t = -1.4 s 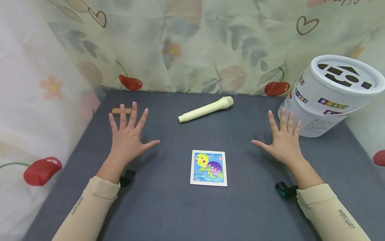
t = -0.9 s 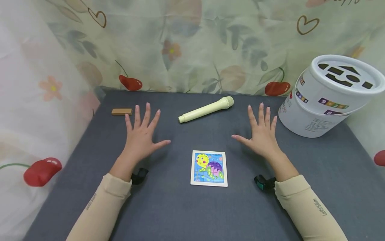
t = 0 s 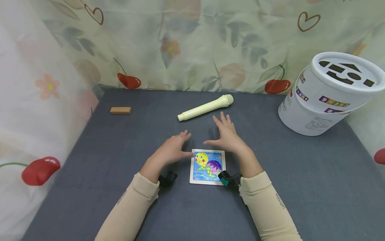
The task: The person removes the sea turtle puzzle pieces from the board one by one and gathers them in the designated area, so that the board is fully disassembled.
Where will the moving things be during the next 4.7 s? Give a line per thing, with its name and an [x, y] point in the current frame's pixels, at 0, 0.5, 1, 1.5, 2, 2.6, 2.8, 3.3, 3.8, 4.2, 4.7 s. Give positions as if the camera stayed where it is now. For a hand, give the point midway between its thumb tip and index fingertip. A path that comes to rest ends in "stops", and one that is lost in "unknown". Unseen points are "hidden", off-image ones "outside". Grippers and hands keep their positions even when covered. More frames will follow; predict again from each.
left hand: [193, 143] [197, 154] stops
right hand: [208, 128] [199, 147] [197, 154] [198, 156] [198, 155] stops

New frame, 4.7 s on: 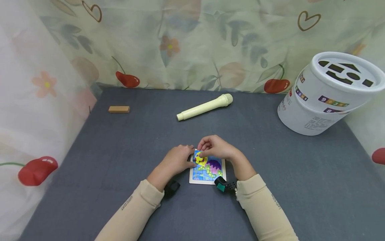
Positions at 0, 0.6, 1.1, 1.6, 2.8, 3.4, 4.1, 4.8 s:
blue and yellow corner puzzle piece: [200, 155] [223, 149] [236, 151] [236, 152] hidden hidden hidden hidden
left hand: [197, 157] [195, 160] [196, 159] [196, 158] [206, 158] [205, 159] [204, 170] [204, 171]
right hand: [199, 152] [222, 145] [234, 147] [234, 149] [216, 150] [207, 154] stops

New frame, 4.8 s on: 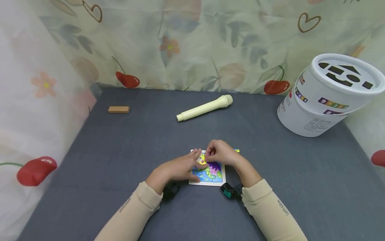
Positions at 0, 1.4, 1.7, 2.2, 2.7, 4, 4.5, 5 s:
yellow and blue edge puzzle piece: [205, 157] [205, 157] [206, 157] [206, 157] [209, 156] [249, 153] stops
right hand: [205, 157] [204, 152] [204, 152] [204, 153] [207, 150] [246, 148] stops

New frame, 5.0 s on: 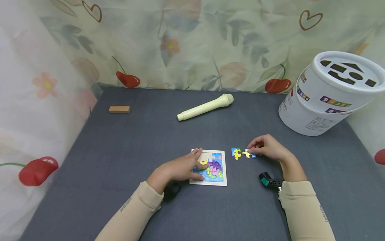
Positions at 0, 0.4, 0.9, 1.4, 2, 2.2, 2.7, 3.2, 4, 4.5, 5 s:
right hand: [246, 149] [246, 149] [246, 149] [245, 144] [232, 144] [223, 147] [215, 154] stops

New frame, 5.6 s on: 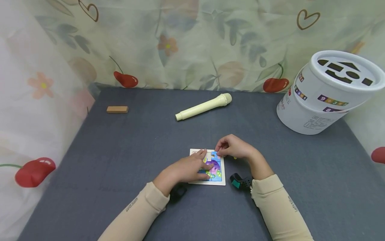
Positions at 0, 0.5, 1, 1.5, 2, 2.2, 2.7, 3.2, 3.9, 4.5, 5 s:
blue corner puzzle piece with purple tab: [215, 156] [220, 154] [242, 151] [258, 152] [263, 154] stops
right hand: [216, 152] [219, 149] [240, 147] [255, 147] [260, 148] [260, 148] [260, 149] [259, 149] [259, 143] [215, 148] [195, 161]

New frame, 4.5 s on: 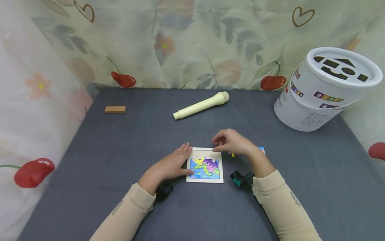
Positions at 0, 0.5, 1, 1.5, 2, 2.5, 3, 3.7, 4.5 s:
light blue edge puzzle piece: [195, 163] [195, 163] [195, 163] [195, 163] [195, 163] [195, 162] [194, 162] [210, 160] [231, 162]
right hand: [212, 146] [193, 159] [193, 160] [193, 160] [194, 160] [194, 159] [194, 159] [210, 155] [232, 158]

